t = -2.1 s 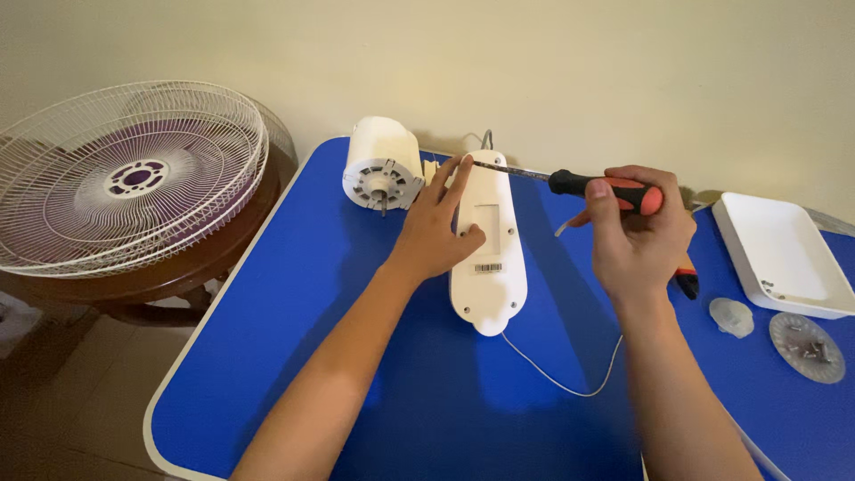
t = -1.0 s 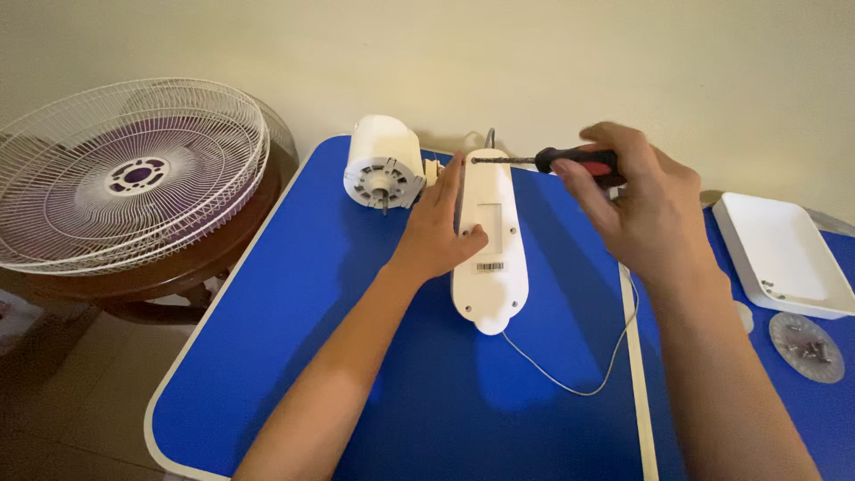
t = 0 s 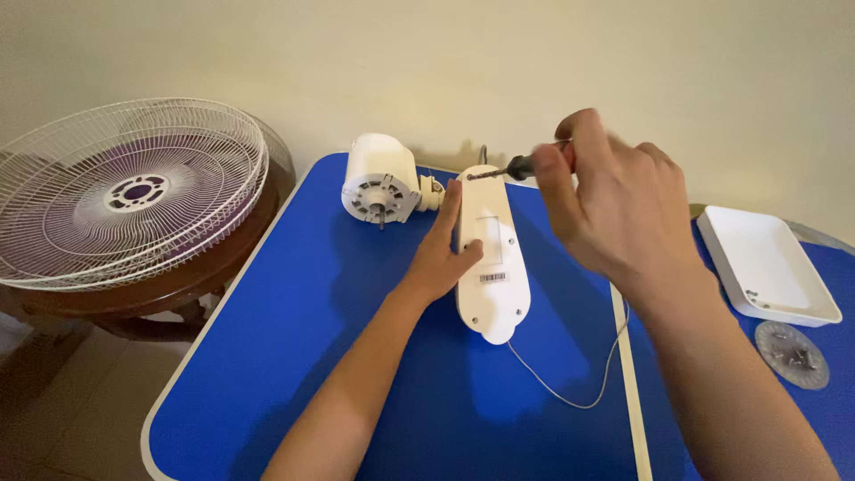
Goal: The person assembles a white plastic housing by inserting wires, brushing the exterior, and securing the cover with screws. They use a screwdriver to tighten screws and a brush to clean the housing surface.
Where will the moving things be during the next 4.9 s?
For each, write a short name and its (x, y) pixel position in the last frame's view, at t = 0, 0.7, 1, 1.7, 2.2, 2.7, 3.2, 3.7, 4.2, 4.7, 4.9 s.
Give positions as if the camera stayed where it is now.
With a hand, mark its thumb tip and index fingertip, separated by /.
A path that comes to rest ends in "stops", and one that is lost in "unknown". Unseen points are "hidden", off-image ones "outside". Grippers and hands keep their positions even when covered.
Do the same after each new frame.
red and black screwdriver: (524, 167) (523, 174) (519, 166) (517, 172) (508, 174) (513, 173) (511, 176) (511, 171) (509, 173) (513, 170) (518, 166)
left hand: (479, 245)/(454, 181) (483, 245)/(452, 187) (481, 247)/(447, 192) (482, 264)/(447, 206) stops
right hand: (549, 151)/(568, 145) (537, 156)/(564, 135) (543, 156)/(566, 140) (544, 169)/(550, 132) (517, 159)/(532, 142) (540, 165)/(548, 139) (534, 173)/(550, 145) (526, 168)/(549, 108) (526, 164)/(535, 116) (531, 154)/(558, 161) (535, 153)/(565, 120)

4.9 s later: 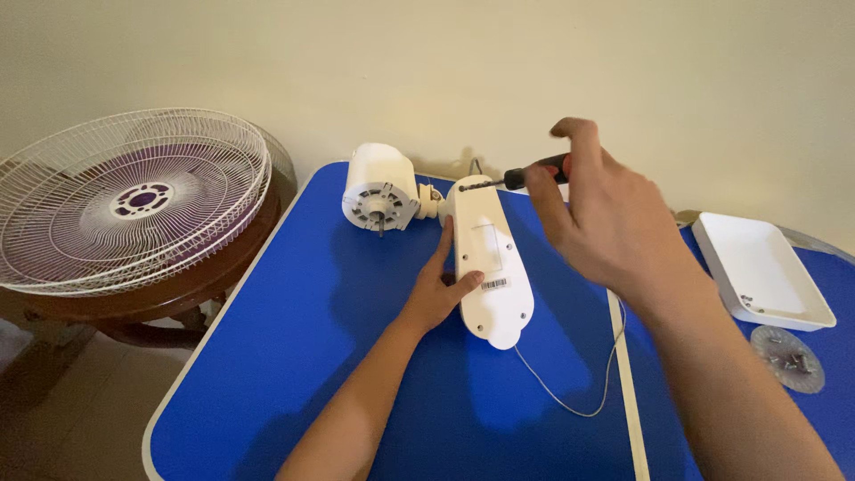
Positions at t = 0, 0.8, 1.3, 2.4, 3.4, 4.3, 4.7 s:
red and black screwdriver: (517, 178) (510, 181) (508, 178) (511, 171) (574, 286) (558, 304) (558, 304)
white plastic fan housing with motor: (489, 259) (490, 258) (490, 257) (491, 259) (483, 247) (486, 241) (488, 242)
small metal screw: hidden hidden hidden hidden (745, 291) (745, 291) (720, 276)
left hand: (482, 274)/(448, 216) (483, 272)/(449, 216) (484, 278)/(450, 217) (486, 280)/(452, 219) (485, 267)/(445, 231) (496, 265)/(459, 227) (498, 267)/(463, 228)
right hand: (534, 165)/(563, 133) (528, 160)/(558, 176) (511, 167)/(543, 161) (504, 159)/(527, 165) (584, 309)/(592, 291) (741, 294)/(750, 296) (724, 305)/(736, 308)

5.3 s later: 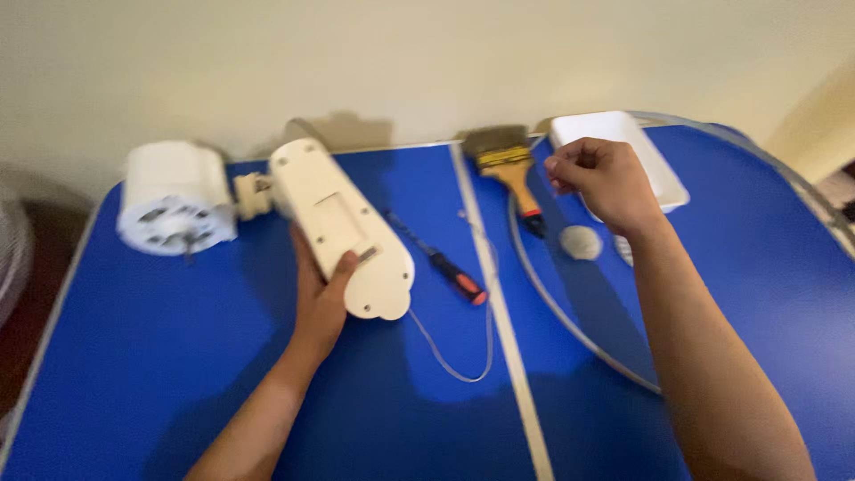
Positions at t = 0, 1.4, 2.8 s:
white plastic fan housing with motor: (341, 227) (336, 245) (338, 245)
small metal screw: (549, 174) (380, 262) (353, 238)
left hand: (353, 253)/(300, 213) (329, 268)/(298, 227) (333, 271)/(300, 229)
right hand: (552, 161)/(553, 166) (390, 257)/(386, 252) (363, 250)/(357, 234)

